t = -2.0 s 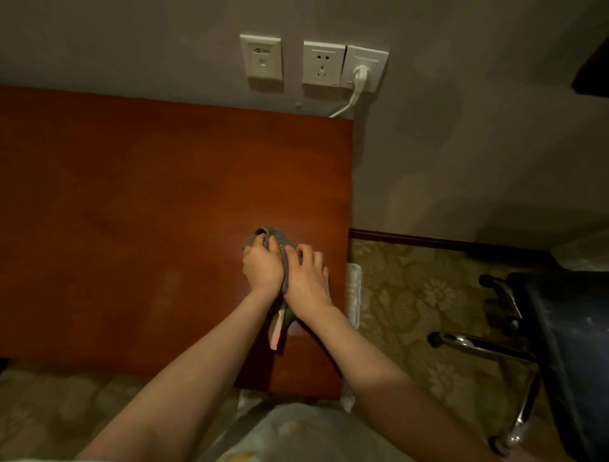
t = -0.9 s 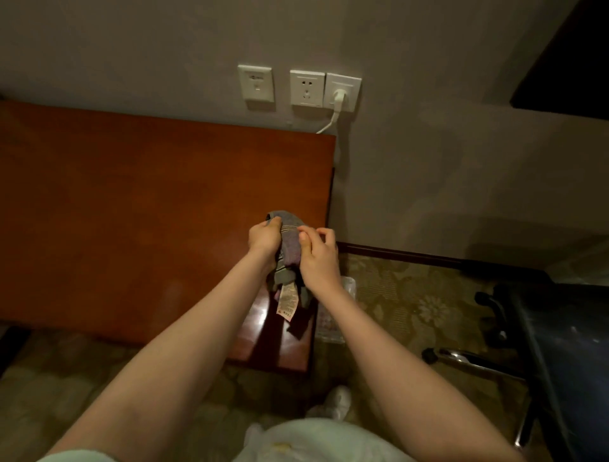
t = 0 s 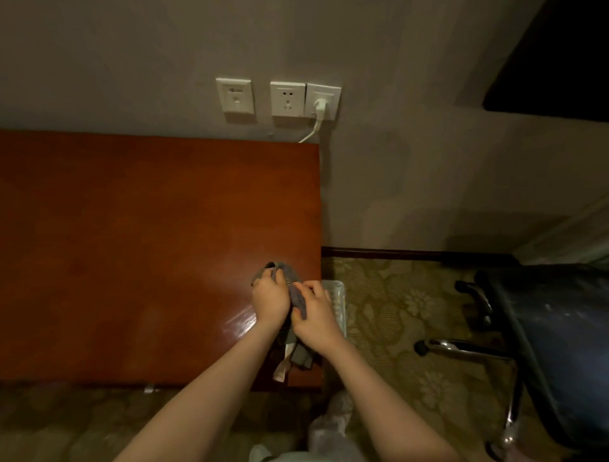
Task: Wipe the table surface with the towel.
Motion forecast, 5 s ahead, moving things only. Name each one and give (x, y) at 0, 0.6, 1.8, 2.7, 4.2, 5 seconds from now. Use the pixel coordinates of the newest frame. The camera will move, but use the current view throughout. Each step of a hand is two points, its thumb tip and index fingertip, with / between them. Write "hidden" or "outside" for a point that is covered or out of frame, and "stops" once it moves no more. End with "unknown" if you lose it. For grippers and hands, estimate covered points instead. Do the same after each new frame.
grey striped towel: (293, 307) (361, 272) (338, 324) (360, 252) (329, 223) (359, 242)
left hand: (276, 268)/(276, 270) (356, 248)/(349, 244) (312, 273)/(317, 280) (314, 203)/(323, 206) (302, 222)/(309, 218) (321, 232)/(323, 233)
right hand: (295, 309)/(294, 281) (368, 276)/(367, 258) (336, 344)/(336, 324) (348, 235)/(345, 234) (334, 223)/(334, 214) (376, 219)/(376, 209)

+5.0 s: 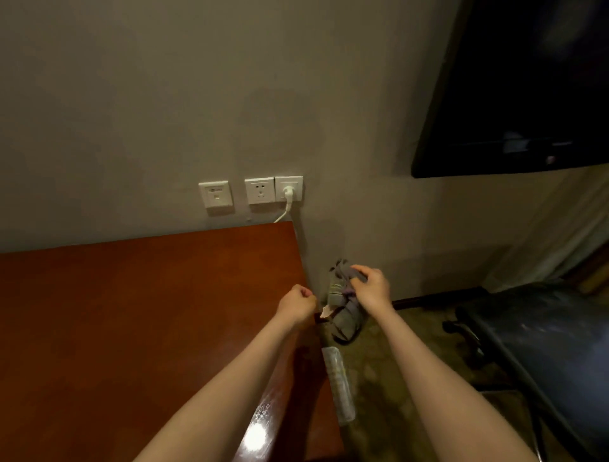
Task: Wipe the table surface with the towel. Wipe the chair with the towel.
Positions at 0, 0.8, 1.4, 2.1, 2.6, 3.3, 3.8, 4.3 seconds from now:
grey striped towel: (344, 300) (358, 284) (377, 259) (392, 272) (508, 268) outside outside outside
left hand: (310, 297)/(312, 298) (355, 243)/(363, 250) (376, 207)/(380, 220) (385, 209)/(383, 220) (499, 188)/(522, 207) outside outside outside
right hand: (354, 277)/(352, 269) (357, 277)/(356, 257) (407, 261)/(406, 231) (427, 259)/(422, 255) (523, 287)/(517, 281) outside outside outside

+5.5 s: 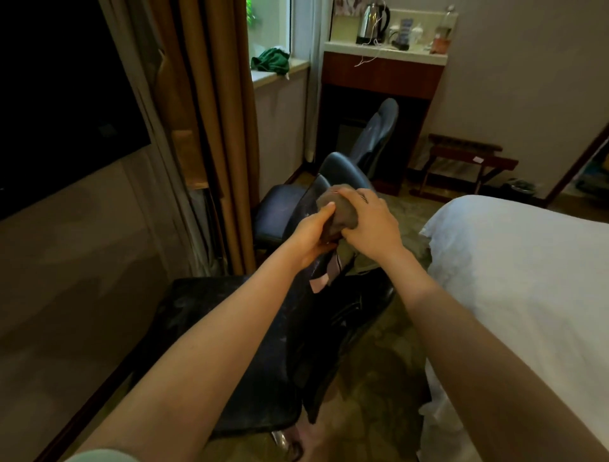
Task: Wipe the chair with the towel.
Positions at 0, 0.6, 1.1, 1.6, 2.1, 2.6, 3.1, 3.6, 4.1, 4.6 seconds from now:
grey striped towel: (336, 221) (322, 192) (314, 170) (306, 158) (284, 157) (314, 173) (333, 175) (335, 165) (302, 156) (318, 151)
left hand: (334, 207)/(339, 212) (319, 179)/(316, 186) (304, 152)/(295, 153) (309, 137)/(284, 137) (281, 139)/(267, 134) (318, 164)/(303, 155) (333, 169)/(327, 159) (338, 157)/(330, 155) (309, 146)/(296, 145) (324, 149)/(322, 143)
right hand: (343, 225)/(342, 188) (328, 198)/(320, 169) (325, 143)/(325, 129) (312, 147)/(307, 142) (303, 143)/(296, 137) (301, 140)/(293, 134) (309, 143)/(305, 150) (310, 131)/(300, 137) (301, 142)/(293, 135) (297, 141)/(287, 140)

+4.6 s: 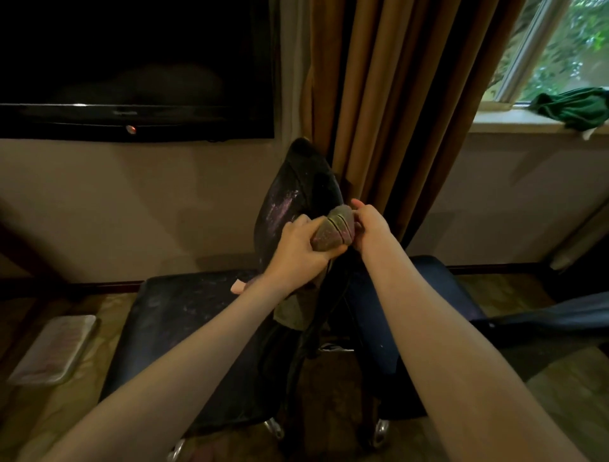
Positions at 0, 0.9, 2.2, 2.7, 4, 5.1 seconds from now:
grey striped towel: (325, 243) (318, 184) (306, 164) (303, 153) (291, 157) (301, 150)
left hand: (344, 248)/(342, 236) (327, 178)/(324, 171) (313, 159)/(307, 155) (308, 148)/(302, 145) (294, 152)/(292, 150) (309, 152)/(308, 146)
right hand: (351, 212)/(349, 203) (344, 216)/(345, 206) (328, 174)/(332, 169) (331, 176)/(338, 166) (305, 154)/(313, 152) (316, 151)/(310, 155)

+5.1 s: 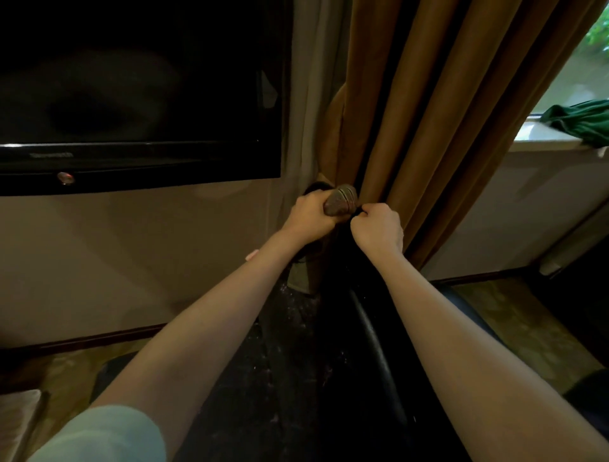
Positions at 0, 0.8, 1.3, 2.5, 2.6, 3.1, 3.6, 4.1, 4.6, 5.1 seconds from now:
grey striped towel: (333, 210) (297, 216) (311, 245) (356, 333) (358, 338) (396, 444) outside outside outside outside
left hand: (347, 215)/(342, 202) (300, 212)/(292, 209) (304, 245)/(311, 236) (345, 329)/(353, 332) (351, 333)/(355, 337) (377, 455)/(386, 439) outside outside outside outside
right hand: (362, 219)/(352, 222) (363, 223)/(358, 212) (363, 221)/(360, 209) (424, 361)/(421, 293) (430, 369)/(427, 300) (421, 373)/(425, 306) (425, 372)/(424, 309) (442, 367)/(438, 311) (433, 419)/(422, 345) (429, 410)/(418, 355)

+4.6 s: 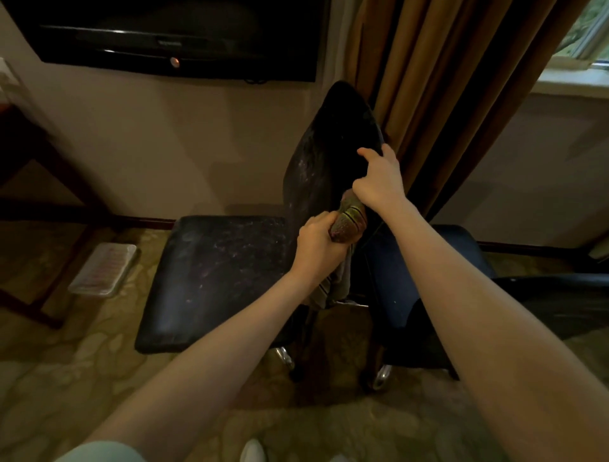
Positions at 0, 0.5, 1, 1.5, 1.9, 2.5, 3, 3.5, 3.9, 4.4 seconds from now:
grey striped towel: (344, 236) (332, 264) (319, 313) (323, 294) (341, 225) (319, 253) (304, 273) (297, 198) (320, 158) (315, 181)
left hand: (351, 231)/(345, 229) (338, 257)/(336, 254) (319, 296)/(317, 298) (326, 274)/(320, 268) (344, 216)/(344, 213) (317, 218)/(313, 210) (301, 238)/(296, 233) (308, 174)/(301, 175) (321, 142)/(315, 151) (311, 180)/(311, 175)
right hand: (356, 182)/(362, 147) (354, 177)/(357, 151) (356, 177)/(355, 158) (354, 172)/(354, 156) (353, 173)/(354, 154) (359, 181)/(360, 153) (359, 181)/(361, 150) (296, 238)/(302, 211) (319, 213)/(328, 179) (301, 215)/(311, 191)

